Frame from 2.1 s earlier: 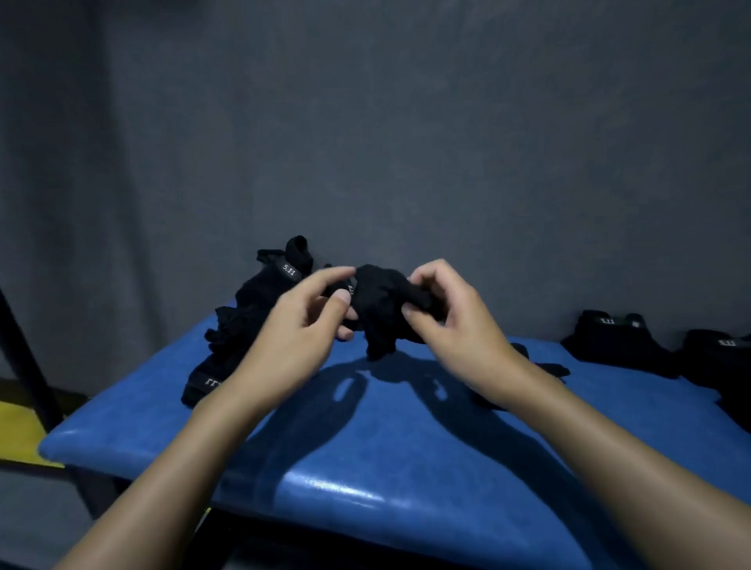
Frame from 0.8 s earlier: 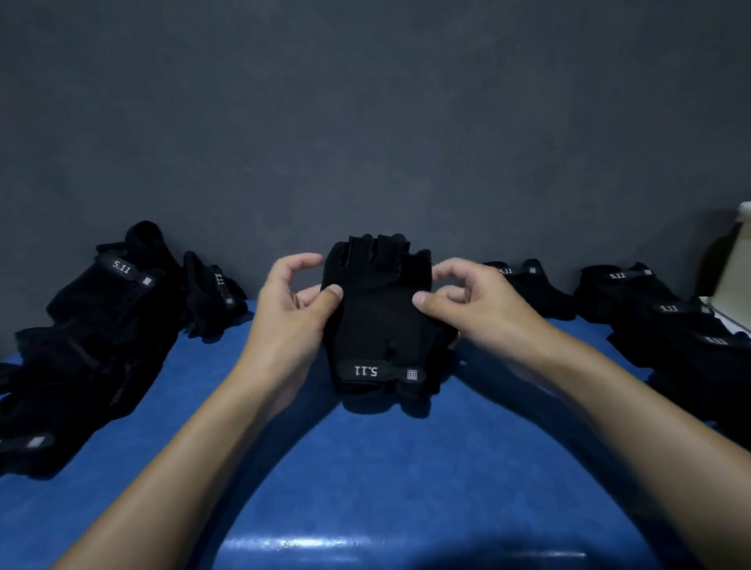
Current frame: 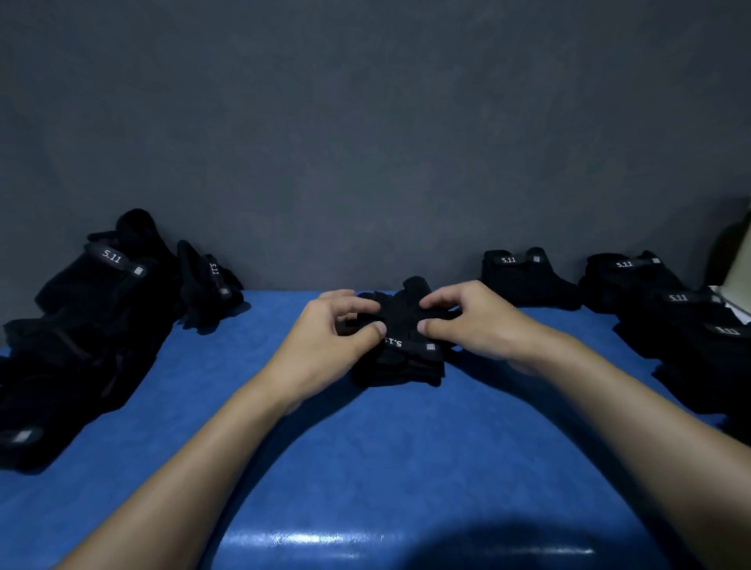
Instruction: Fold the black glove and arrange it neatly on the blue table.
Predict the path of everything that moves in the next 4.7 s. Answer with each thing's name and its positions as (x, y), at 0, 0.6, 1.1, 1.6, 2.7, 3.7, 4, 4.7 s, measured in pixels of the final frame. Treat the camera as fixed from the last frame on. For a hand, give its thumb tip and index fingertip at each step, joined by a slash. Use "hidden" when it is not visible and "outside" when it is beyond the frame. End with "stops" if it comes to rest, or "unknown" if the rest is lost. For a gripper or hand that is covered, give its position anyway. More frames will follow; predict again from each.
black fingerless 5.11 glove: (401, 326) (397, 325) (405, 358) (398, 352) (399, 361) (398, 363) (392, 359) (394, 370)
black fingerless 5.11 glove: (399, 373) (399, 373) (399, 373) (399, 373) (399, 373) (399, 373) (400, 411) (402, 393)
left hand: (382, 324)/(384, 306) (392, 383)/(398, 337) (388, 417)/(398, 367) (406, 427)/(432, 391) (371, 338)/(376, 310) (366, 353)/(382, 331) (372, 405)/(383, 366) (357, 343)/(330, 383)
right hand: (413, 324)/(414, 304) (420, 324)/(414, 308) (454, 365)/(438, 328) (463, 350)/(465, 357) (418, 333)/(415, 312) (426, 388)/(415, 353) (430, 429)/(413, 391) (430, 361)/(421, 311)

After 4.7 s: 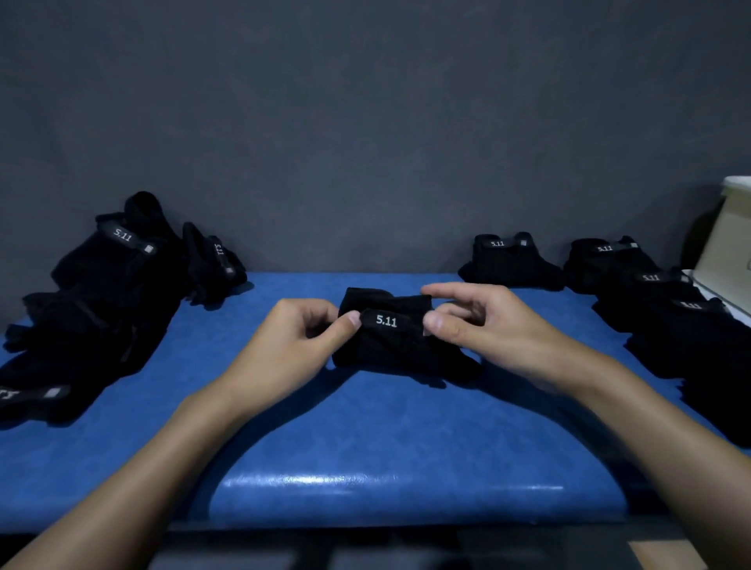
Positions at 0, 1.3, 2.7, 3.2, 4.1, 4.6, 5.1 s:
black fingerless 5.11 glove: (390, 333) (434, 319) (517, 292) (532, 295) stops
black fingerless 5.11 glove: (397, 358) (441, 338) (515, 308) (534, 311) stops
black fingerless 5.11 glove: (212, 266) (212, 266) (212, 266) (212, 266) (210, 265) (240, 232) (324, 273)
left hand: (355, 314)/(330, 349) (415, 345)/(410, 313) (502, 306)/(504, 276) (343, 299)/(344, 290) (167, 274)/(178, 244) (210, 249)/(207, 199) (305, 235)/(303, 232)
right hand: (421, 325)/(414, 285) (462, 341)/(466, 286) (535, 339)/(537, 299) (410, 341)/(403, 304) (221, 270)/(233, 261) (280, 233)/(270, 220) (344, 247)/(339, 226)

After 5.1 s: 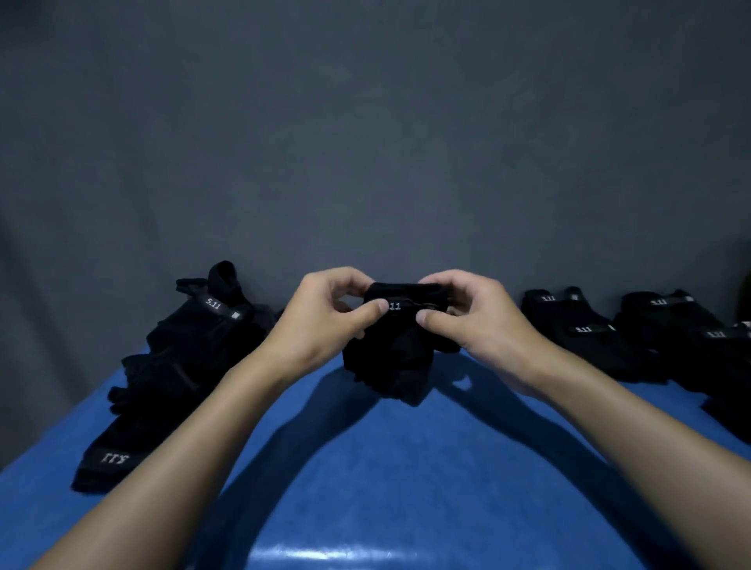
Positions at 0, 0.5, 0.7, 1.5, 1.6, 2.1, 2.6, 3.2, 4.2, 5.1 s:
black fingerless 5.11 glove: (399, 338) (407, 395) (406, 397) (411, 394) (412, 394) (405, 390) (410, 402) (408, 402) (412, 429) (412, 429)
black fingerless 5.11 glove: hidden hidden (275, 332) (275, 332) (275, 332) (275, 332) (275, 332) (275, 332) (275, 332) (299, 316)
left hand: (383, 304)/(382, 301) (367, 324)/(359, 336) (387, 365)/(381, 354) (394, 392)/(386, 355) (395, 379)/(387, 349) (402, 402)/(388, 360) (400, 411)/(389, 362) (369, 374)/(366, 340) (242, 353)/(243, 314) (242, 349)/(245, 314)
right hand: (418, 314)/(414, 295) (435, 360)/(432, 351) (424, 362)/(428, 346) (428, 335)/(437, 336) (433, 340)/(441, 341) (425, 426)/(419, 418) (427, 391)/(424, 359) (417, 381)/(412, 354) (265, 351)/(260, 336) (339, 299)/(323, 283)

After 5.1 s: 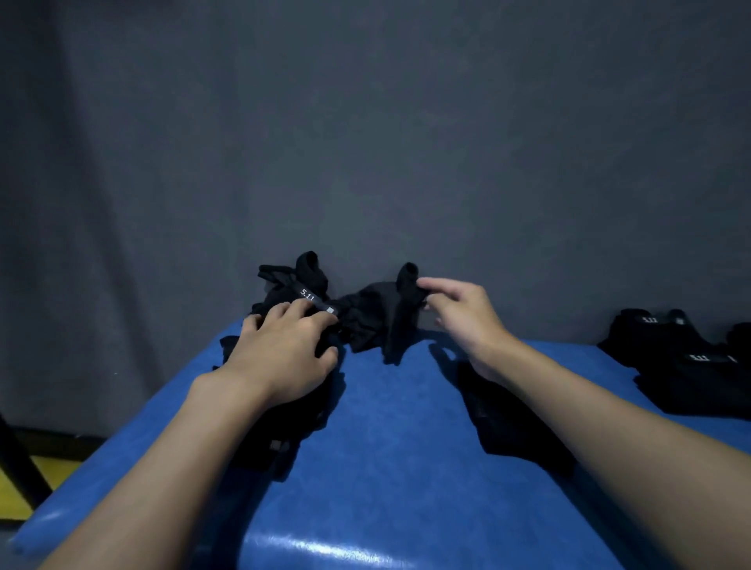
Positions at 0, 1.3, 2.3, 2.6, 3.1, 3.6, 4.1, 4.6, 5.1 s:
black fingerless 5.11 glove: (507, 417) (507, 417) (507, 417) (507, 417) (507, 417) (507, 417) (507, 417) (507, 417) (536, 448)
black fingerless 5.11 glove: (383, 313) (535, 414) (533, 360) (521, 382) (521, 394) (526, 390) (539, 399) (524, 400) (538, 398)
left hand: (339, 341)/(338, 306) (459, 374)/(492, 371) (505, 366)/(502, 305) (496, 362)/(486, 338) (490, 368)/(501, 364) (533, 452)/(561, 409) (542, 395)/(550, 393) (496, 406)/(492, 373) (504, 398)/(505, 373)
right hand: (433, 299)/(416, 281) (602, 405)/(559, 397) (560, 363)/(551, 307) (537, 384)/(527, 354) (567, 392)/(564, 382) (575, 390)/(574, 399) (536, 382)/(526, 368) (542, 397)/(527, 367) (564, 460)/(551, 443)

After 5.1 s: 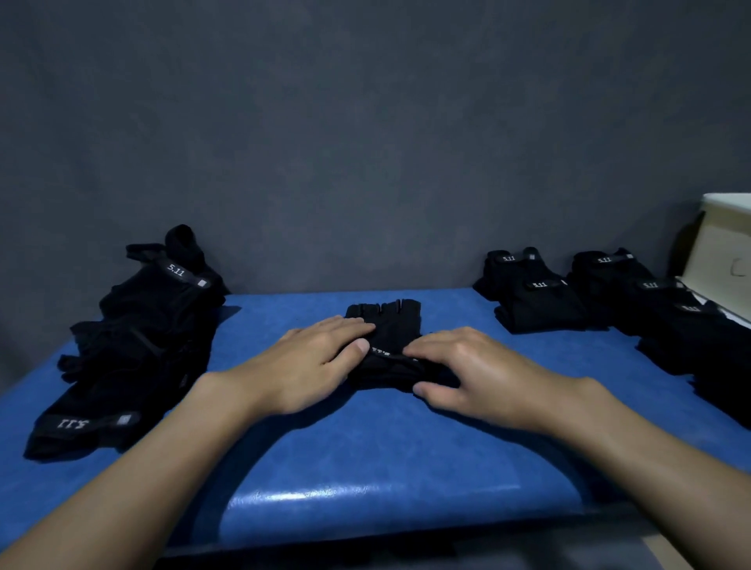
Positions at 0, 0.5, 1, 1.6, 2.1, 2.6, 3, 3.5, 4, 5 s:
black fingerless 5.11 glove: (390, 378) (403, 361) (385, 340) (386, 334) (525, 362) (592, 346) (575, 346) (582, 346) stops
black fingerless 5.11 glove: (386, 335) (394, 335) (384, 315) (387, 312) (520, 339) (589, 326) (583, 324) stops
black fingerless 5.11 glove: (94, 409) (94, 409) (94, 409) (94, 409) hidden hidden hidden hidden (121, 390) (285, 278)
left hand: (366, 341)/(375, 319) (367, 351)/(369, 344) (361, 307)/(354, 316) (366, 324)/(348, 315) (496, 373)/(479, 344) (578, 357)/(555, 331) (548, 345)/(530, 325) (268, 303)/(260, 304) (122, 354)/(130, 331) (263, 257)/(243, 262)
right hand: (412, 384)/(406, 373) (411, 324)/(403, 317) (404, 306)/(407, 319) (392, 335)/(411, 277) (525, 367)/(529, 303) (592, 347)/(603, 314) (564, 331)/(575, 294) (315, 331)/(321, 311) (140, 359)/(156, 329) (321, 227)/(318, 237)

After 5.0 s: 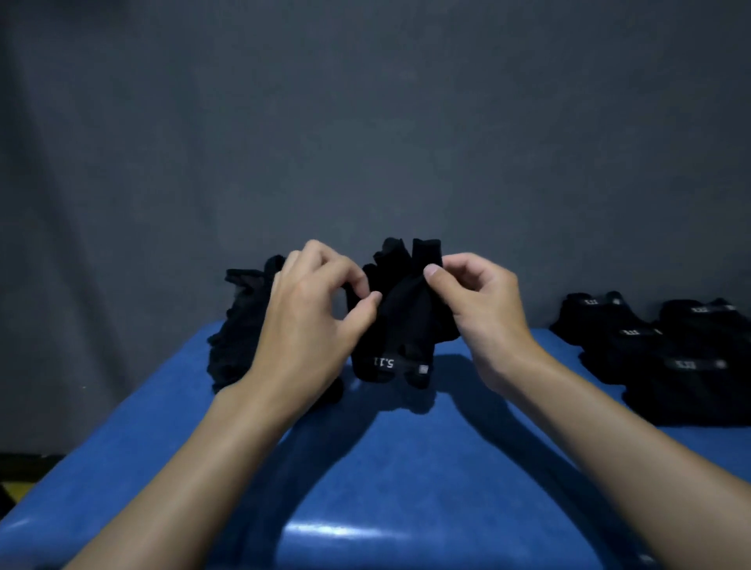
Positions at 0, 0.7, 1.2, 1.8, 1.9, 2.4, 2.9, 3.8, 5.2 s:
black fingerless 5.11 glove: (401, 315) (454, 336) (459, 412) (467, 411) (469, 412) (457, 411) (466, 414) (472, 437) (472, 437)
black fingerless 5.11 glove: (249, 315) (249, 315) (249, 315) (249, 315) (249, 315) (249, 315) (249, 315) (295, 297) (455, 339)
left hand: (377, 293)/(363, 298) (437, 290)/(452, 286) (439, 343)/(450, 339) (467, 416)/(456, 366) (470, 411)/(461, 362) (461, 420)/(444, 364) (405, 367)/(401, 344) (275, 294)/(277, 277) (438, 321)/(443, 313)
right hand: (427, 267)/(424, 276) (498, 304)/(505, 280) (489, 368)/(501, 364) (527, 454)/(525, 447) (517, 447)/(518, 430) (488, 430)/(474, 368) (450, 377)/(442, 357) (317, 303)/(308, 294) (472, 305)/(468, 293)

